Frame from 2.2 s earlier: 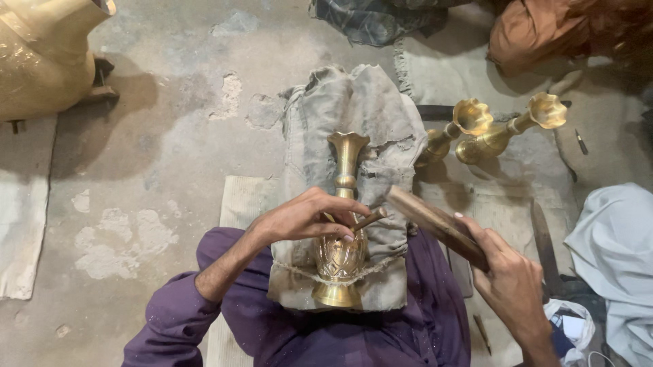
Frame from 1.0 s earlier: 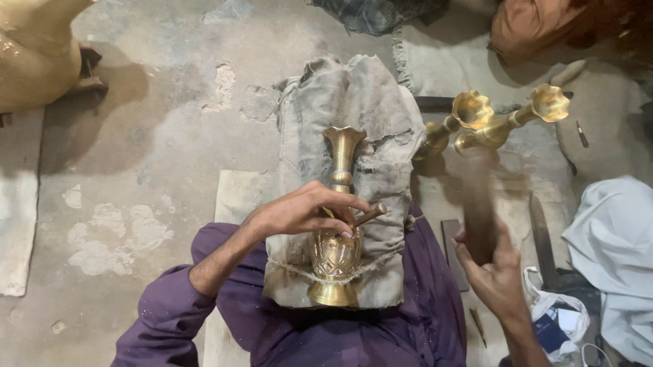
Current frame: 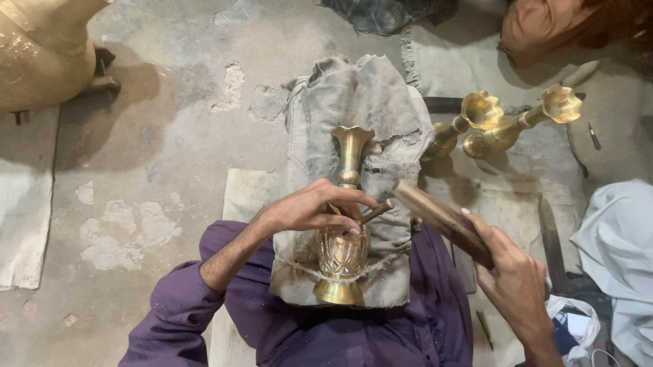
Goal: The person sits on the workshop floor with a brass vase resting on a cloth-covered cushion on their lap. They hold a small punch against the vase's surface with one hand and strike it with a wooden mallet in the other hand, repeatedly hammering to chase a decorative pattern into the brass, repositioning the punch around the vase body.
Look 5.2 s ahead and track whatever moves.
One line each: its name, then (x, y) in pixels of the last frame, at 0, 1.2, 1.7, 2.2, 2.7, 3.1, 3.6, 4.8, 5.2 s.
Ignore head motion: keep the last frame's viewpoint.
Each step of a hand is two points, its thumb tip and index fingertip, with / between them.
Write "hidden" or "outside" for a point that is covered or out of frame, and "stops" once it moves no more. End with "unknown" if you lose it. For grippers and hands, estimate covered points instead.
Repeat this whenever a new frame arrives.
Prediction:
wooden mallet stick: (447, 224) (442, 229) (439, 231) (491, 221) (476, 223) (443, 230) (481, 229) (476, 260) (463, 193)
small metal punch: (371, 214) (371, 218) (371, 219) (373, 218) (373, 218) (373, 219) (372, 219) (357, 184) (361, 189)
left hand: (356, 230)/(378, 204) (355, 233)/(378, 206) (354, 235)/(377, 208) (355, 233)/(379, 208) (356, 233)/(379, 208) (356, 235)/(379, 210) (354, 234)/(377, 209) (353, 209)/(360, 179) (357, 211)/(364, 181)
right hand: (481, 261)/(473, 214) (471, 255)/(472, 214) (471, 259)/(466, 219) (469, 254)/(472, 220) (470, 255)/(481, 213) (468, 258)/(471, 220) (473, 257)/(483, 214) (399, 278)/(410, 268) (435, 240)/(447, 221)

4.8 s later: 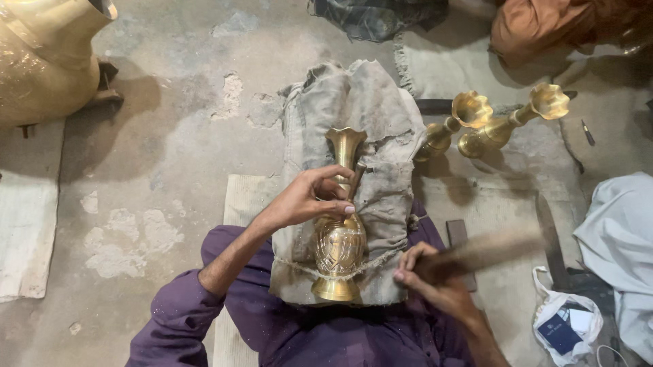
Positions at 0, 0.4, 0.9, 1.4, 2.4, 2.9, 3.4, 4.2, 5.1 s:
wooden mallet stick: (474, 257) (459, 192) (457, 173) (436, 173) (456, 174) (439, 178) (427, 188) (454, 168) (433, 186)
small metal punch: (354, 186) (358, 190) (360, 190) (362, 190) (362, 193) stops
right hand: (399, 278)/(409, 268) (433, 238)/(444, 220) (436, 206)/(446, 175) (441, 208)/(449, 185) (448, 218)/(459, 184) (450, 213)/(457, 182) (449, 217)/(458, 186) (452, 209)/(462, 171) (458, 219)/(459, 184)

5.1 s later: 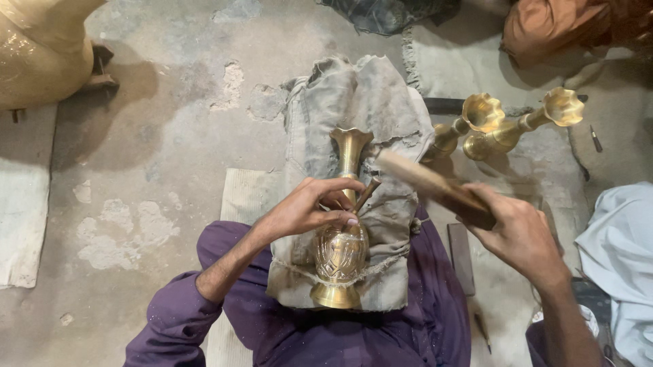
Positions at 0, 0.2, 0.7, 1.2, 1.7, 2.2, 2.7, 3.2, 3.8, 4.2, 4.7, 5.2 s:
wooden mallet stick: (437, 189) (467, 167) (440, 188) (433, 193) (436, 198) (435, 199) (441, 203) (440, 204) (439, 196) (476, 160) (477, 168) (447, 213)
small metal punch: (364, 197) (364, 197) (364, 197) (364, 197) (365, 199) (365, 200) (366, 203) (364, 202) (363, 199) (360, 200) (361, 199) (304, 181)
left hand: (354, 220)/(365, 187) (354, 220)/(365, 188) (354, 220)/(365, 187) (354, 221)/(365, 188) (354, 220)/(366, 188) (352, 220)/(367, 190) (354, 223)/(370, 192) (353, 226)/(366, 191) (351, 224)/(363, 191) (349, 224)/(362, 192) (348, 222)/(362, 191) (313, 202)/(308, 171)
right hand: (461, 224)/(464, 188) (470, 214)/(479, 167) (472, 223)/(464, 174) (470, 223)/(465, 176) (476, 228)/(467, 175) (471, 233)/(467, 177) (478, 236)/(472, 185) (479, 240)/(471, 186) (483, 231)/(470, 182) (473, 221)/(478, 169) (479, 225)/(477, 166) (448, 261)/(452, 225)

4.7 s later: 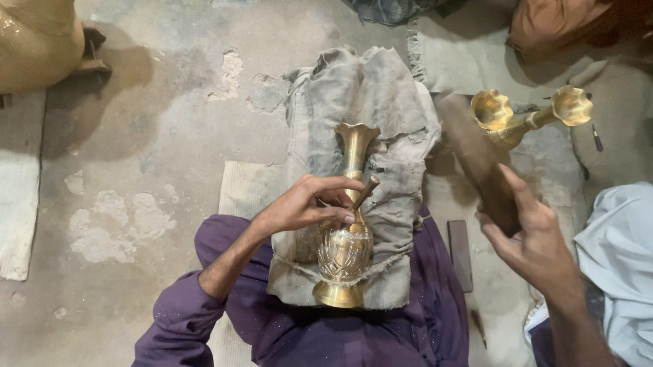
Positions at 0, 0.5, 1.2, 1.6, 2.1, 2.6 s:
wooden mallet stick: (482, 166) (450, 211) (323, 264) (338, 251) (352, 255) (483, 274)
small metal punch: (363, 196) (306, 176) (288, 223) (292, 217) (285, 218) (339, 205)
left hand: (350, 218)/(364, 187) (314, 197)/(309, 166) (307, 232)/(284, 213) (313, 233)/(292, 208) (305, 229)/(284, 208) (338, 227)/(339, 188)
right hand: (481, 224)/(482, 164) (449, 259)/(454, 223) (363, 292)/(362, 260) (369, 282)/(367, 255) (367, 287)/(370, 262) (392, 269)/(406, 264)

